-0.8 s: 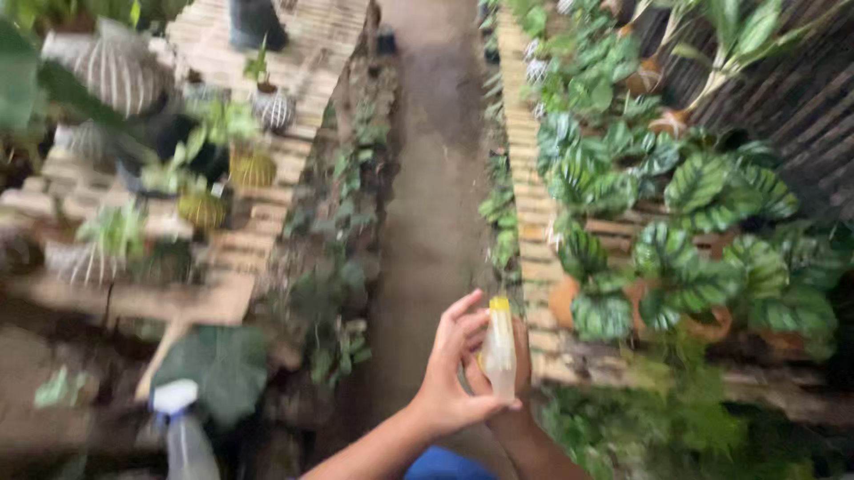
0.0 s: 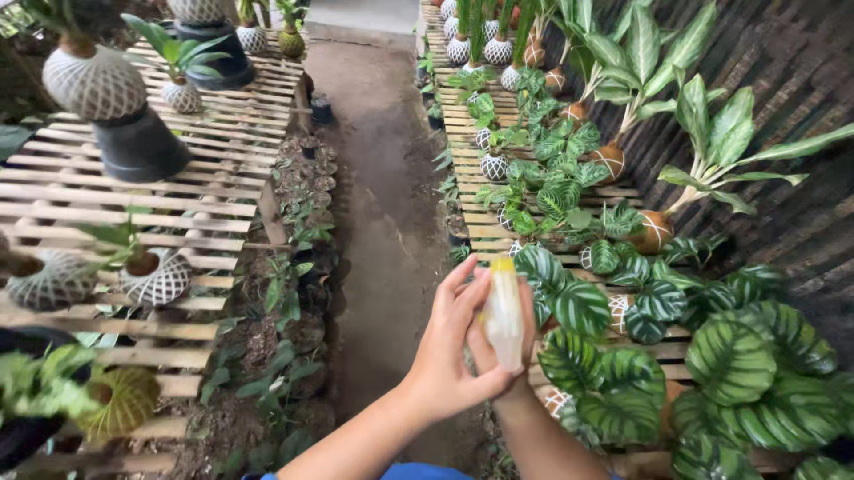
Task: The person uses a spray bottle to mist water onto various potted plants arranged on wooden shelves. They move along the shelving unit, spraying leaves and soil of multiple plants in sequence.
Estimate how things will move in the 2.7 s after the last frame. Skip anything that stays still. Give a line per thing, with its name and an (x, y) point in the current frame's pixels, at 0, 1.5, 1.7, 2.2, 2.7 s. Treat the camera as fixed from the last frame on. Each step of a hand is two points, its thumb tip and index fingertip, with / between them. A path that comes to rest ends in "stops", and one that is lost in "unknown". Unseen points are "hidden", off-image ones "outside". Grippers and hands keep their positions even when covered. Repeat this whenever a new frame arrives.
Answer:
clear spray bottle with yellow nozzle: (500, 323) (701, 265) (724, 278) (747, 262) (660, 167)
left hand: (510, 369)/(486, 275) (652, 319)/(701, 201) (661, 341)/(715, 211) (608, 286)/(710, 205) (520, 179)/(649, 117)
right hand: (467, 324)/(492, 281) (682, 260)/(733, 245) (712, 276)/(756, 251) (745, 238)/(843, 226) (674, 149)/(734, 144)

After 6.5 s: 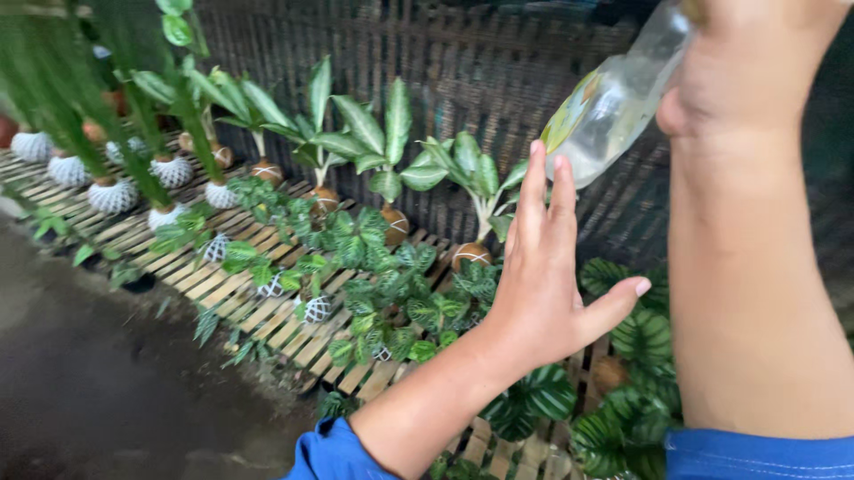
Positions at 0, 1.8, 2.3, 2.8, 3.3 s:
clear spray bottle with yellow nozzle: (618, 100) hidden (204, 58) (133, 65) (38, 33)
left hand: (641, 285)/(548, 164) (286, 143)/(172, 56) (289, 148)/(177, 86) (216, 149)/(97, 90) (130, 137)/(7, 63)

